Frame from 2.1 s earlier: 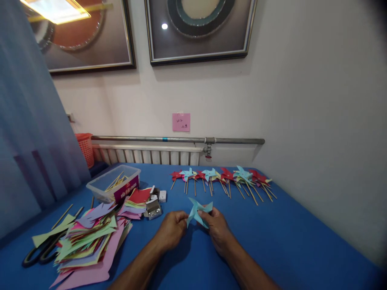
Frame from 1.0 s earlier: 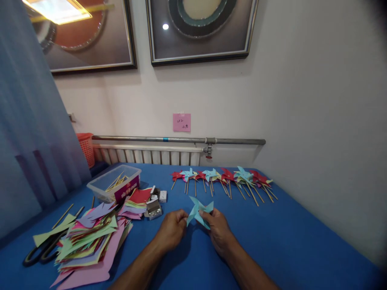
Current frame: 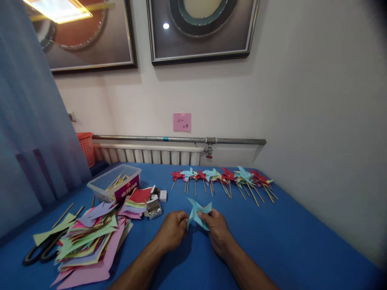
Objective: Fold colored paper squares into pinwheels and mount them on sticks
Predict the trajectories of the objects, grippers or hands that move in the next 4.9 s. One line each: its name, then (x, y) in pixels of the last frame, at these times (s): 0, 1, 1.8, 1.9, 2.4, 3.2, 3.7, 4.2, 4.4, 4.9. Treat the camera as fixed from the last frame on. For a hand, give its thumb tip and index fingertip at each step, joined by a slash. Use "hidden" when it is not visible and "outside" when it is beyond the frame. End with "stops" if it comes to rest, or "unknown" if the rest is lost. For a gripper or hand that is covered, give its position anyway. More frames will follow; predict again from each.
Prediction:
light blue paper pinwheel on a stick: (198, 213) (199, 212) (199, 210) (200, 210) (199, 210) (199, 210) (200, 210) (201, 210) (202, 209) (190, 200)
left hand: (188, 220)/(190, 227) (187, 221)/(191, 227) (187, 220)/(190, 228) (187, 220)/(190, 228) (188, 220)/(190, 228) (189, 220)/(191, 229) (189, 221)/(191, 229) (190, 222)/(190, 231) (190, 225)/(190, 230) (188, 217)/(184, 221)
right hand: (196, 210)/(198, 210) (198, 209)/(199, 210) (198, 208)/(199, 208) (198, 209)/(200, 208) (198, 209)/(200, 205) (199, 209)/(201, 206) (198, 209)/(202, 205) (199, 207)/(201, 204) (200, 207)/(203, 204) (203, 202)/(204, 206)

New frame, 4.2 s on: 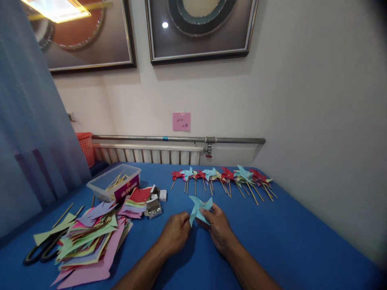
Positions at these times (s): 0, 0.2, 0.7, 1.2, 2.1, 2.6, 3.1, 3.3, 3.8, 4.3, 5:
light blue paper pinwheel on a stick: (200, 209) (201, 209) (190, 199) (179, 193) (175, 193) (198, 186) (277, 178) stops
left hand: (189, 221)/(190, 230) (190, 224)/(190, 229) (188, 216)/(183, 220) (185, 208)/(179, 213) (186, 207)/(181, 213) (192, 211)/(187, 217) (199, 222)/(191, 228) (200, 224)/(192, 229) stops
right hand: (198, 206)/(201, 203) (200, 206)/(203, 203) (202, 201)/(203, 205) (186, 230)/(186, 231) (193, 226)/(191, 230) (219, 214)/(217, 218) (294, 200)/(291, 203) (293, 200)/(292, 203) (294, 200)/(293, 203) (294, 200)/(294, 203) (261, 199)/(261, 207)

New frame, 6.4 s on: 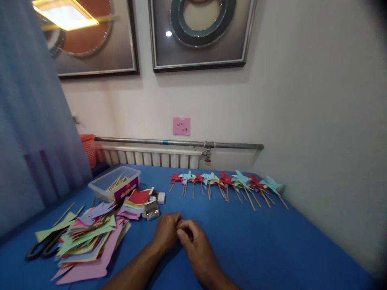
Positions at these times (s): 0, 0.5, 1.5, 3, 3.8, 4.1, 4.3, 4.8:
left hand: (182, 224)/(182, 227) (179, 219)/(181, 222) (185, 223)/(187, 217) (177, 217)/(175, 220) (142, 203)/(143, 199) (138, 203)/(138, 207) (133, 199)/(133, 201) (129, 207)/(132, 207)
right hand: (179, 230)/(177, 232) (188, 227)/(186, 211) (186, 220)/(194, 204) (186, 220)/(185, 214) (184, 222)/(183, 217) stops

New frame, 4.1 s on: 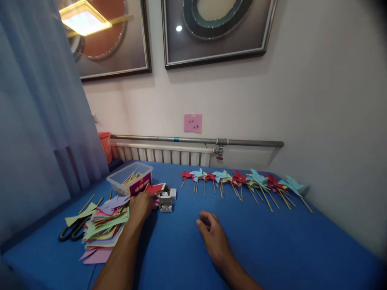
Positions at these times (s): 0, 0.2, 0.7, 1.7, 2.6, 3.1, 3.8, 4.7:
pink paper square: hidden hidden hidden hidden (152, 198) (154, 193) (200, 218) (199, 218)
left hand: (152, 197)/(151, 201) (147, 193)/(147, 195) (143, 201)/(146, 201) (146, 197)/(146, 200) (148, 196)/(150, 198) (149, 185)/(149, 190) (194, 203)/(192, 211) (193, 206)/(188, 210)
right hand: (199, 218)/(197, 213) (198, 219)/(196, 214) (199, 219)/(196, 215) (197, 221)/(194, 218) (197, 222)/(194, 219) (199, 218)/(195, 215) (205, 213)/(197, 208) (206, 209)/(201, 211)

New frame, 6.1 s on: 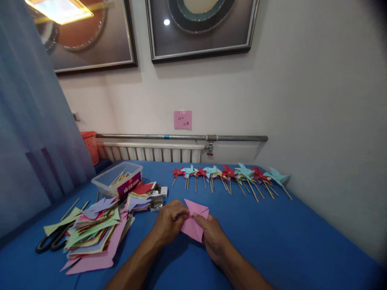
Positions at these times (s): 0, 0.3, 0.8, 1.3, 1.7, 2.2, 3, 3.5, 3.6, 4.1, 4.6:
left hand: (186, 214)/(192, 220) (184, 214)/(192, 220) (185, 218)/(193, 220) (183, 229)/(192, 224) (188, 220)/(191, 221) (191, 224)/(195, 225) (188, 218)/(187, 221) (186, 216)/(186, 219) (186, 215)/(185, 219) (184, 209)/(182, 209) (191, 214)/(185, 219)

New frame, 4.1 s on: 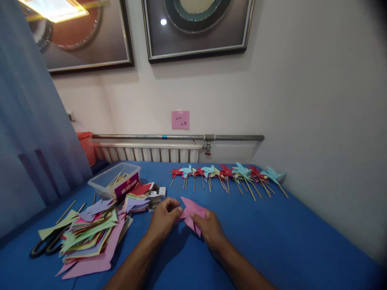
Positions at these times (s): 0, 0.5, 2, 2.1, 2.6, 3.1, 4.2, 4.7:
pink paper square: (192, 215) (192, 217) (188, 218) (188, 218) (189, 218) (191, 218) (181, 210) (185, 214)
left hand: (183, 209)/(181, 209) (190, 214)/(183, 219) (186, 214)/(181, 217) (186, 215)/(181, 218) (188, 214)/(182, 218) (190, 214)/(183, 220) (179, 206)/(173, 212) (188, 211)/(179, 216)
right hand: (190, 212)/(187, 215) (187, 214)/(185, 210) (187, 212)/(189, 210) (188, 212)/(190, 211) (190, 213)/(189, 208) (193, 215)/(190, 208) (191, 215)/(183, 206) (187, 214)/(188, 222)

